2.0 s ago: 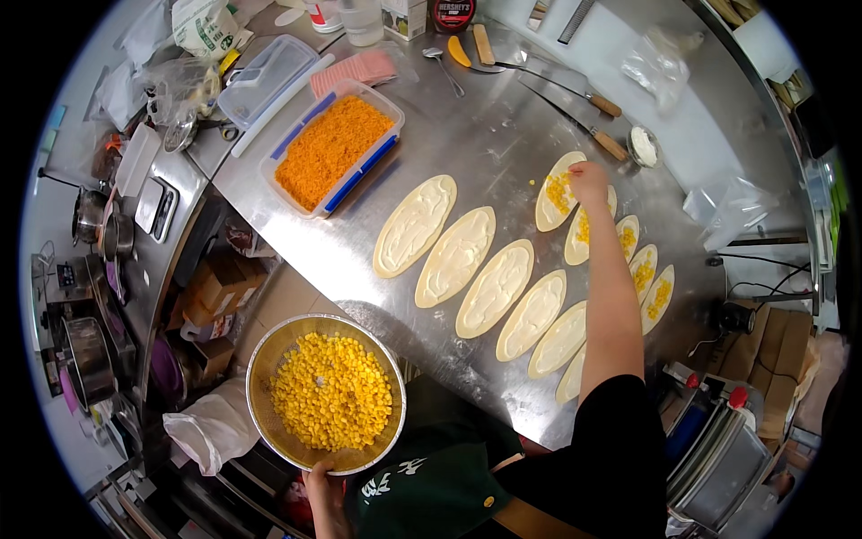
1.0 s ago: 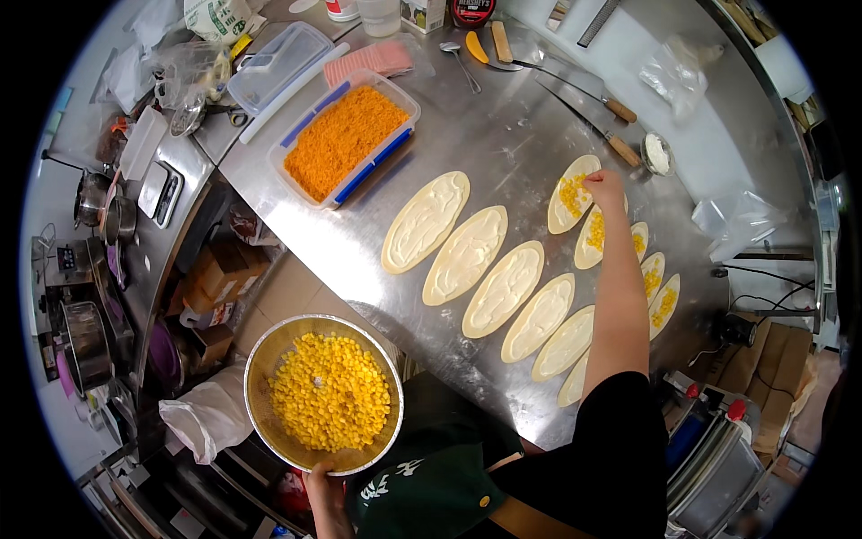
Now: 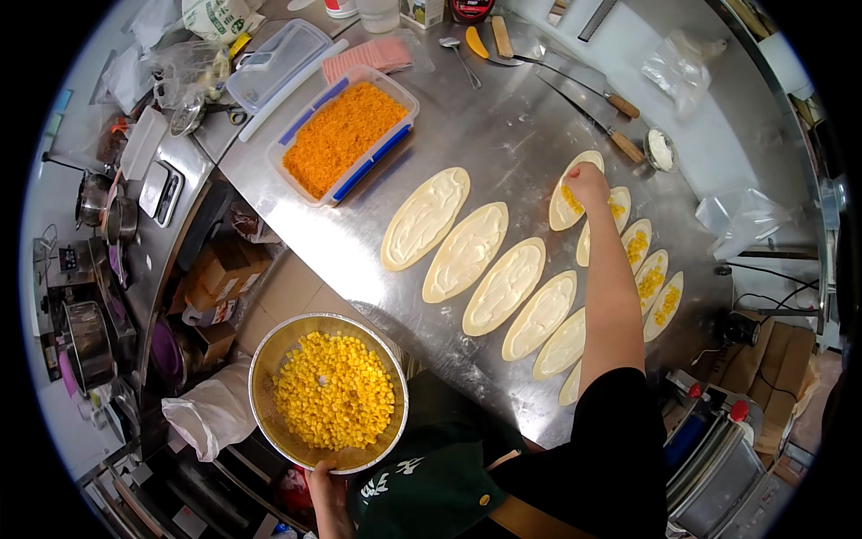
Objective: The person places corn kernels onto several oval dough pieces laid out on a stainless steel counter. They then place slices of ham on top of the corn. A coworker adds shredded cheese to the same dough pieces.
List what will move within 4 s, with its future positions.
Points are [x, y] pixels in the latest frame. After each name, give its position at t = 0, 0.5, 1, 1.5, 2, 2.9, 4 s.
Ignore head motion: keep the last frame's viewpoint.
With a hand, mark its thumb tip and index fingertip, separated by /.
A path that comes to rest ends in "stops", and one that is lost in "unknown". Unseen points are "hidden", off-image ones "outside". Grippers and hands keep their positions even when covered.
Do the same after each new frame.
metal bowl of corn: [329, 393] [327, 392] [326, 394] [329, 392] [331, 379] [321, 373] [317, 395]
left hand: [332, 463]/[321, 439] [330, 462]/[320, 437] [332, 463]/[323, 439] [333, 463]/[324, 438] [332, 452]/[322, 426] [317, 446]/[310, 418] [325, 464]/[311, 439]
right hand: [569, 181]/[571, 178] [579, 185]/[583, 185] [583, 216]/[590, 216] [590, 184]/[595, 184] [391, 357]/[386, 345] [349, 391]/[344, 386] [444, 189]/[455, 178]

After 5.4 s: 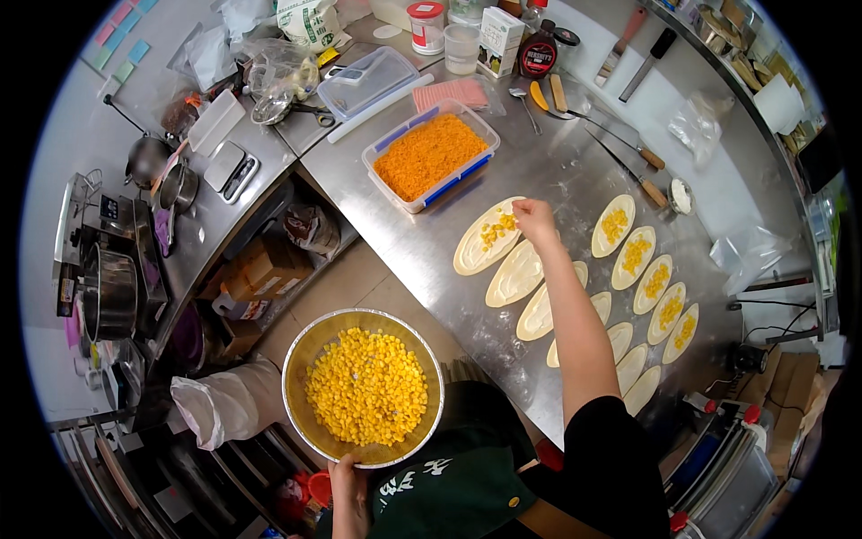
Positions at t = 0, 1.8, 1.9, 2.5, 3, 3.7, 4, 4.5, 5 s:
metal bowl of corn: [362, 388] [375, 386] [377, 386] [386, 388] [388, 394] stops
left hand: [356, 455]/[345, 431] [368, 452]/[356, 433] [369, 452]/[357, 433] [369, 451]/[356, 428] [362, 452]/[357, 429] [366, 451]/[361, 428] [372, 459]/[365, 438] stops
right hand: [512, 208]/[510, 206] [494, 222]/[494, 215] [498, 219]/[497, 213] [478, 245]/[478, 242] [391, 417]/[382, 393] [418, 365]/[415, 348] [501, 266]/[505, 251] [504, 256]/[509, 241] [530, 222]/[534, 217]

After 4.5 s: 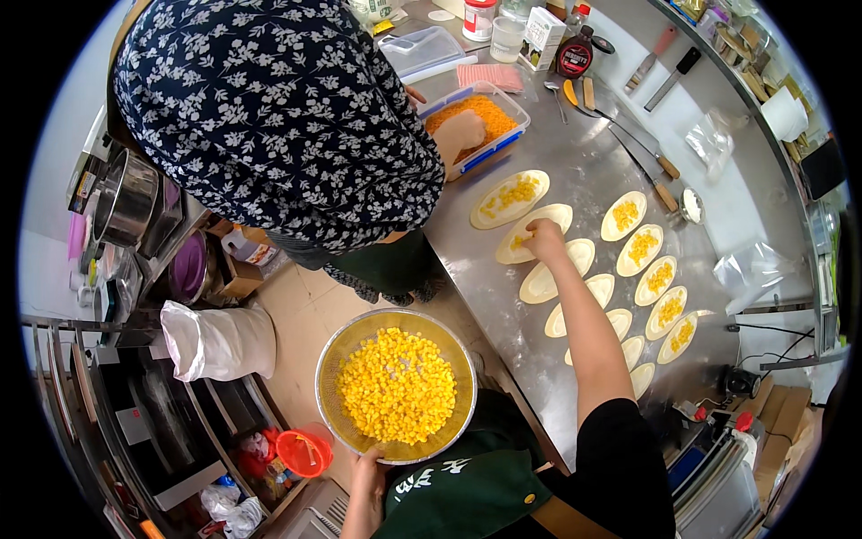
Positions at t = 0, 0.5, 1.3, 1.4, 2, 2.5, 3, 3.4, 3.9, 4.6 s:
metal bowl of corn: [396, 385] [397, 384] [404, 373] [403, 372] [404, 373] [401, 380] [400, 380] [399, 379] [396, 378] [416, 382]
left hand: [381, 452]/[368, 429] [383, 450]/[370, 427] [383, 438]/[374, 415] [384, 437]/[373, 414] [386, 437]/[375, 415] [386, 445]/[372, 422] [386, 446]/[373, 422] [382, 444]/[370, 421] [372, 438]/[365, 416] [376, 435]/[372, 412]
right hand: [525, 244]/[530, 230] [552, 213]/[555, 209] [439, 356]/[439, 351] [425, 370]/[426, 364] [483, 302]/[478, 292] [532, 225]/[534, 219] [558, 207]/[555, 203] [552, 216]/[547, 211] [503, 270]/[501, 261] [387, 398]/[385, 391]

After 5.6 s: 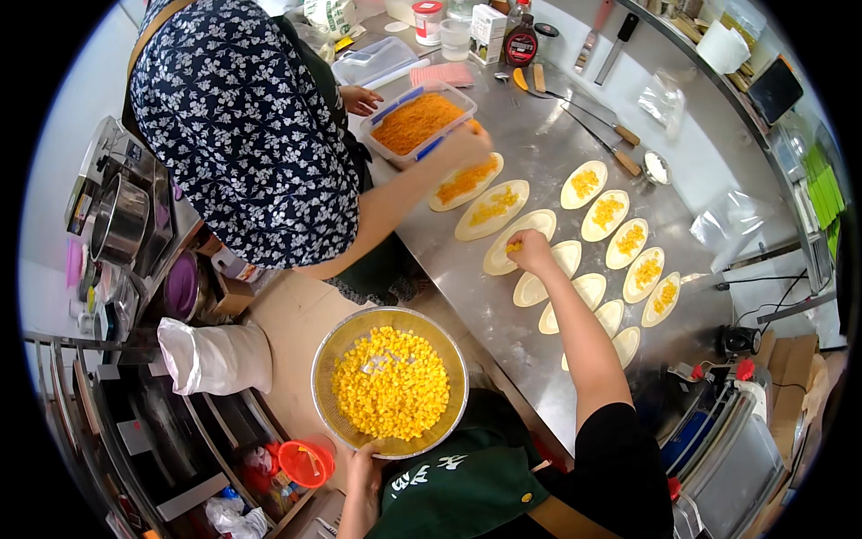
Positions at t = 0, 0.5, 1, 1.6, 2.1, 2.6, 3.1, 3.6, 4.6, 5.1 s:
metal bowl of corn: [389, 383] [387, 385] [391, 386] [395, 387] [394, 389] [402, 389] [413, 385] [415, 387] [402, 393] [401, 393]
left hand: [376, 446]/[366, 425] [380, 449]/[366, 428] [383, 451]/[369, 428] [386, 451]/[374, 431] [387, 454]/[371, 431] [392, 453]/[379, 431] [404, 450]/[392, 430] [406, 452]/[395, 432] [399, 459]/[384, 437] [400, 459]/[386, 438]
right hand: [511, 254]/[509, 246] [518, 252]/[513, 240] [541, 230]/[535, 219] [540, 231]/[533, 216] [532, 236]/[519, 222] [459, 349]/[456, 339] [435, 396]/[434, 393] [498, 274]/[498, 265] [538, 218]/[540, 219] [552, 229]/[551, 231]

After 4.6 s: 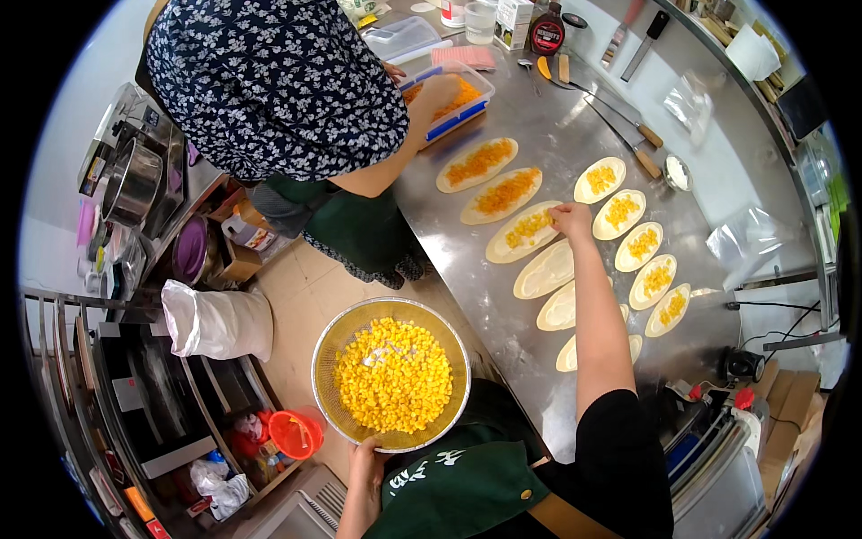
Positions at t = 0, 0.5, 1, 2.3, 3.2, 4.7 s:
right hand: [550, 210]/[551, 212] [562, 223]/[561, 226] [568, 244]/[566, 246] [378, 411]/[370, 386] [544, 275]/[547, 268] [548, 267]/[546, 257]

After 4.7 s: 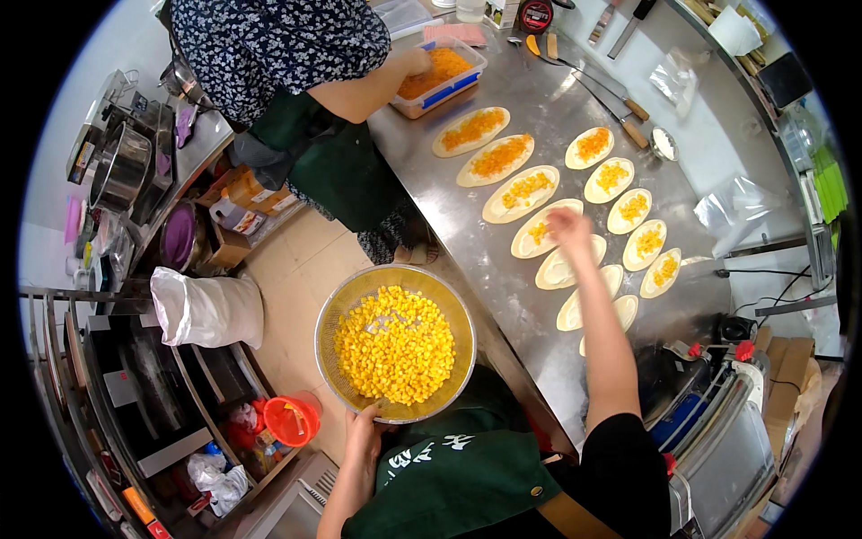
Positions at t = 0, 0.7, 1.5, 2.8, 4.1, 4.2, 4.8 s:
metal bowl of corn: [395, 344] [414, 349] [396, 348] [393, 348] [408, 355] [411, 355] [425, 352]
left hand: [380, 407]/[368, 385] [387, 413]/[380, 391] [376, 412]/[369, 393] [375, 411]/[368, 391] [382, 411]/[376, 390] [381, 413]/[375, 391] [393, 417]/[389, 393]
right hand: [546, 227]/[544, 218] [403, 348]/[399, 343] [561, 225]/[562, 220] [577, 221]/[577, 216] [380, 390]/[366, 372] [380, 387]/[368, 371] [401, 386]/[400, 379]

